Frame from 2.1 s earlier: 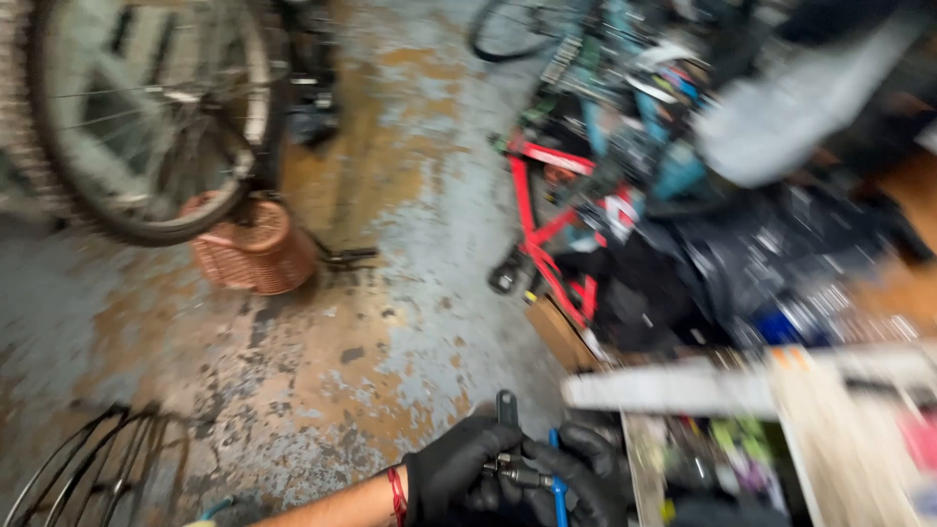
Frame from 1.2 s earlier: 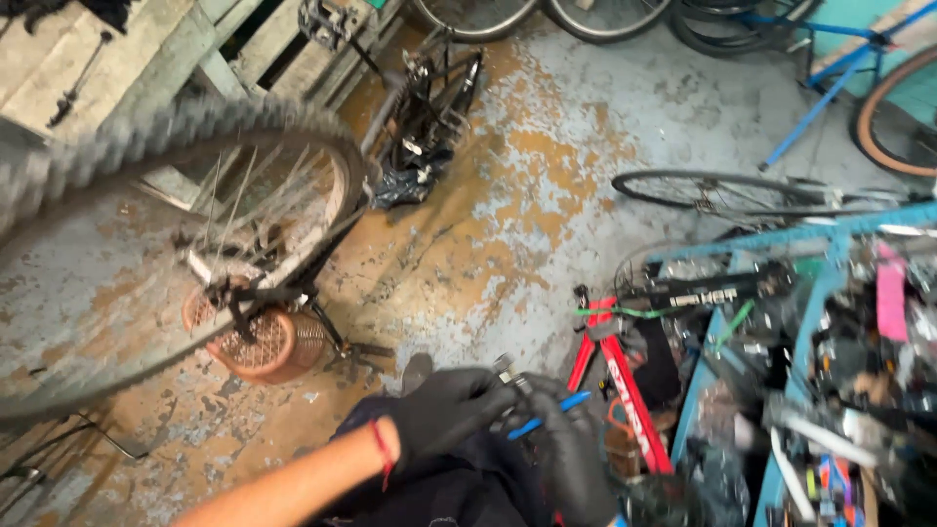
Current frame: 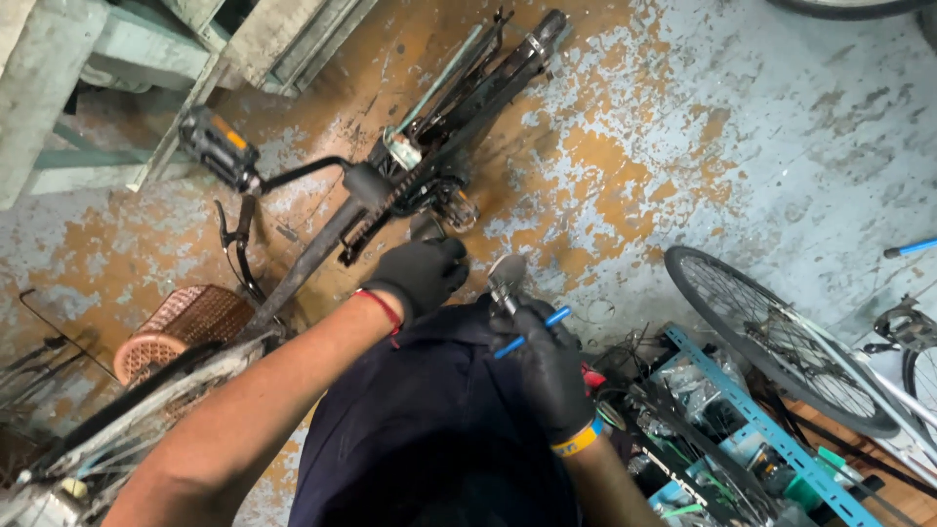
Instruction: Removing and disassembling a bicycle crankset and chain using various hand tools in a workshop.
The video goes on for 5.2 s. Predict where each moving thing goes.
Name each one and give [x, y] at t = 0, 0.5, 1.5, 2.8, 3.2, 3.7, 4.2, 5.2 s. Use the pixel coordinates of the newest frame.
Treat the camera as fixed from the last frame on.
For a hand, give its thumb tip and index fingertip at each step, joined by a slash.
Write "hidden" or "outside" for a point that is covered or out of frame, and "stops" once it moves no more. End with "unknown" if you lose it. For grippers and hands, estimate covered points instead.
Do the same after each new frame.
blue-handled chain breaker tool: [517, 315] [500, 232] [505, 182] [482, 171] [484, 162] [477, 156] [482, 159] [495, 152]
rusty bicycle chain: [395, 198] [442, 159] [472, 140] [467, 151] [468, 144] [463, 144] [465, 149] [475, 146]
left hand: [466, 268]/[457, 254] [427, 167]/[422, 161] [461, 156]/[475, 130] [445, 179]/[470, 140] [459, 148]/[476, 125] [455, 152]/[473, 131] [453, 157]/[475, 134] [459, 131]/[474, 124]
right hand: [519, 311]/[516, 299] [500, 224]/[488, 223] [511, 169]/[490, 175] [498, 161]/[475, 156] [495, 153]/[472, 149] [492, 150]/[469, 148] [493, 154]/[472, 148] [515, 142]/[496, 124]

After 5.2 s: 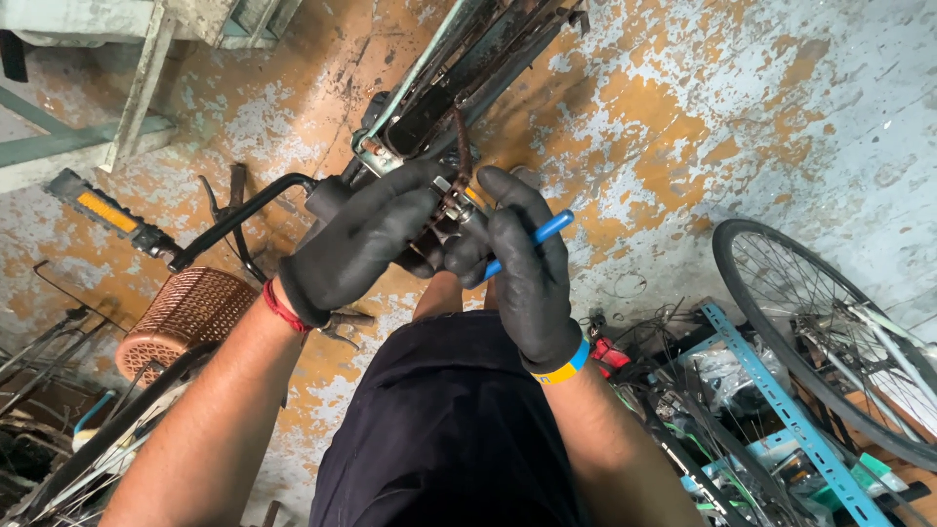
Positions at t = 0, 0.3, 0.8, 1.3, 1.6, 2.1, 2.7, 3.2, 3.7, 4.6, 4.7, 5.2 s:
blue-handled chain breaker tool: [479, 222] [466, 218] [470, 224] [474, 220] [464, 224] [449, 222] [449, 213] [451, 210] [442, 202] [464, 229] [465, 226] [454, 216]
rusty bicycle chain: [458, 187] [452, 167] [447, 174] [459, 173] [446, 199] [432, 198] [429, 181] [426, 175] [419, 170] [433, 152] [436, 151] [429, 162]
left hand: [424, 199]/[454, 167] [427, 186]/[455, 211] [428, 190]/[468, 214] [455, 213]/[456, 182] [469, 274]/[481, 174] [457, 258]/[457, 189] [421, 164]/[461, 181] [413, 151]/[457, 173] [378, 134]/[452, 161] [466, 211]/[471, 200] [447, 183]/[475, 194] [398, 153]/[463, 183]
right hand: [505, 217]/[481, 178] [474, 242]/[476, 207] [485, 253]/[491, 211] [497, 247]/[492, 209] [470, 246]/[470, 222] [472, 241]/[469, 204] [475, 228]/[466, 203] [501, 194]/[452, 201] [433, 235]/[459, 191] [496, 200]/[459, 243] [498, 200]/[459, 233] [456, 252]/[478, 206]

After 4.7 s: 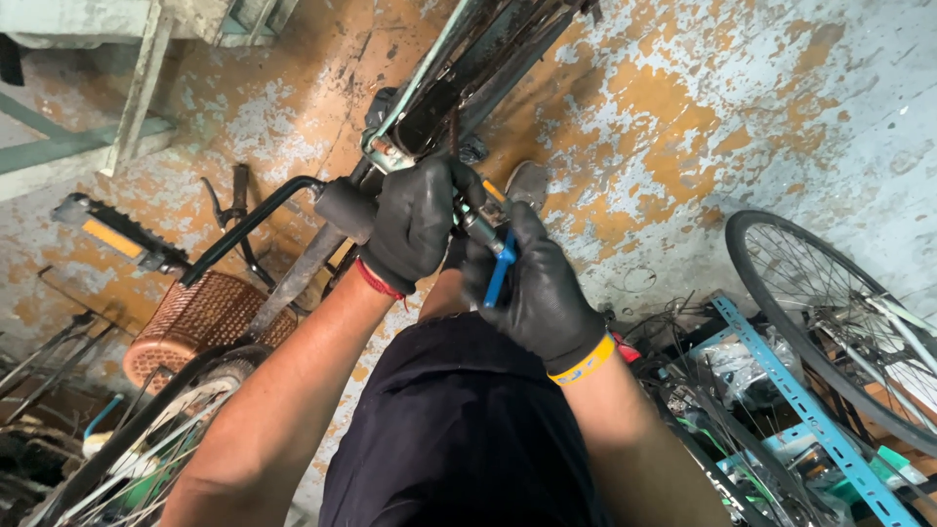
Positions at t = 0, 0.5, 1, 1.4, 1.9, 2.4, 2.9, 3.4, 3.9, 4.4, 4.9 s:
blue-handled chain breaker tool: [482, 230] [473, 221] [467, 212] [470, 213] [475, 228] [470, 222] [469, 216] stops
rusty bicycle chain: [452, 154] [446, 165] [432, 169] [444, 158] [442, 151] [443, 142] [439, 135] [434, 144] [436, 144] [443, 134] [446, 135]
left hand: [465, 188]/[493, 197] [414, 157]/[481, 186] [404, 147]/[466, 173] [414, 149]/[470, 186] [476, 223]/[480, 190] [424, 169]/[465, 180] [422, 153]/[471, 177] [414, 159]/[465, 180] [427, 155]/[473, 188] [433, 152]/[481, 182] [426, 147]/[477, 176]
right hand: [515, 202]/[475, 237] [476, 258]/[496, 210] [521, 225]/[534, 187] [469, 247]/[488, 212] [501, 210]/[456, 241] [501, 212]/[484, 277] [511, 208]/[456, 265] [462, 240]/[475, 232] [460, 248]/[486, 203] [481, 245]/[498, 202] [506, 219]/[490, 233]

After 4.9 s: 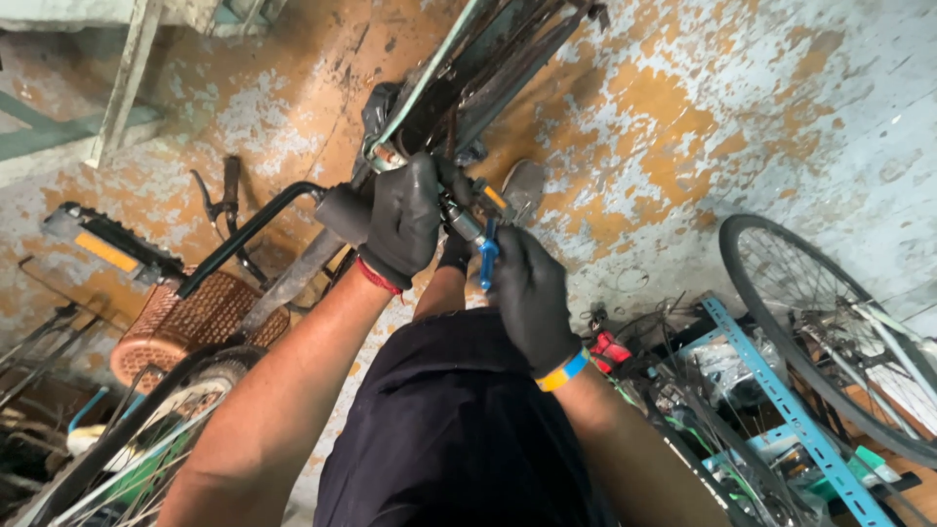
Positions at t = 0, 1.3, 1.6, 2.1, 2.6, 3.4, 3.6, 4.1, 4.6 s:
blue-handled chain breaker tool: [467, 225] [475, 227] [480, 222] [477, 223] [480, 220] [481, 221] [478, 203] stops
rusty bicycle chain: [449, 149] [453, 146] [453, 141] [453, 143] [455, 138] [456, 137] [457, 126] [443, 145] [444, 145]
left hand: [429, 163]/[479, 190] [445, 167]/[485, 195] [445, 156]/[488, 197] [446, 158]/[489, 197] [438, 145]/[483, 190] [479, 155]/[502, 185] [428, 136]/[470, 173] [409, 138]/[458, 174] [417, 128]/[468, 170]
right hand: [506, 231]/[489, 242] [501, 220]/[459, 255] [470, 246]/[489, 208] [499, 192]/[447, 218] [490, 228]/[482, 227] [502, 229]/[484, 250] [480, 200]/[494, 179] [488, 264]/[494, 304] [486, 253]/[473, 235]

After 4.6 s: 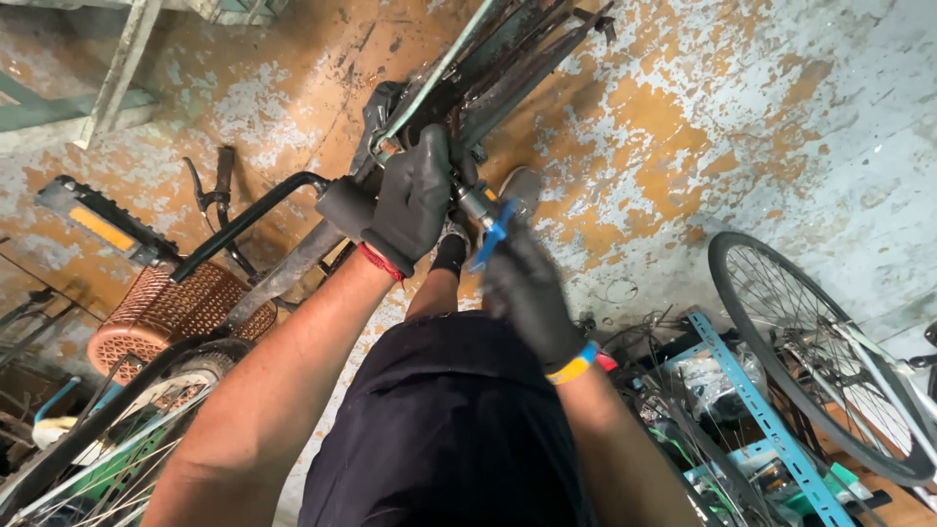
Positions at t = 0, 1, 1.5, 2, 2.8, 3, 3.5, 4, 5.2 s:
blue-handled chain breaker tool: [477, 206] [477, 201] [479, 199] [483, 203] [488, 209] [519, 215] [469, 94] [403, 164] [415, 205]
rusty bicycle chain: [454, 146] [451, 146] [454, 146] [455, 157] [468, 130] [439, 153] [439, 146] [432, 221] [427, 253]
left hand: [429, 128]/[475, 173] [429, 128]/[471, 169] [429, 121]/[476, 168] [443, 146]/[468, 182] [456, 139]/[482, 167] [452, 112]/[460, 178] [447, 176]/[465, 160] [451, 231]/[460, 206] [430, 266]/[418, 255]
right hand: [488, 256]/[476, 238] [488, 266]/[471, 251] [468, 275]/[459, 241] [491, 201]/[478, 199] [492, 205]/[480, 204] [528, 213]/[521, 204] [470, 88]/[465, 71] [409, 175]/[398, 170] [421, 235]/[419, 224]

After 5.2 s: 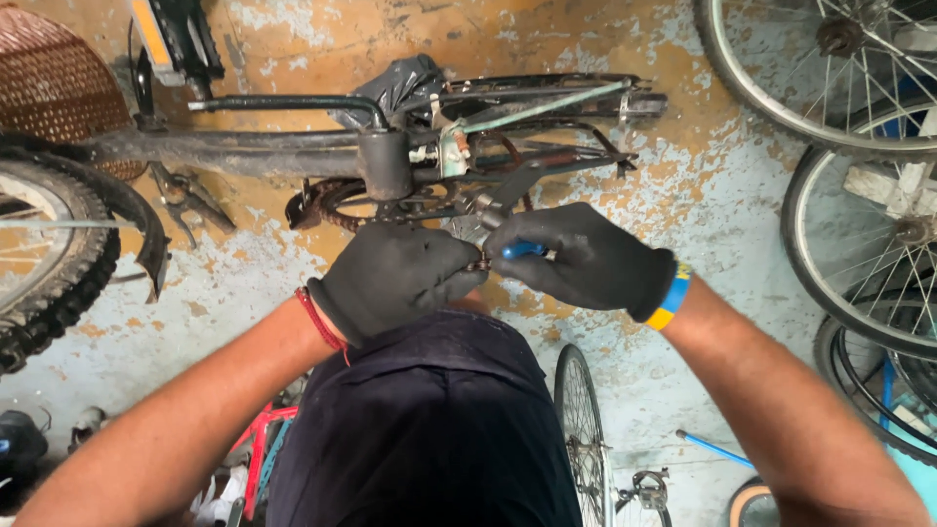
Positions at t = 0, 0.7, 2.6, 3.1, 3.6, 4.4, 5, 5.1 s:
blue-handled chain breaker tool: [501, 222] [592, 199] hidden hidden hidden outside [885, 408] [871, 389]
rusty bicycle chain: [482, 263] [350, 203] [797, 371] [576, 199] outside [870, 517] [828, 484] [822, 477]
left hand: [486, 277]/[464, 257] [409, 285]/[396, 269] [602, 334]/[641, 249] [743, 232]/[707, 211] outside outside outside outside
right hand: [495, 250]/[487, 236] [583, 232]/[572, 206] unknown

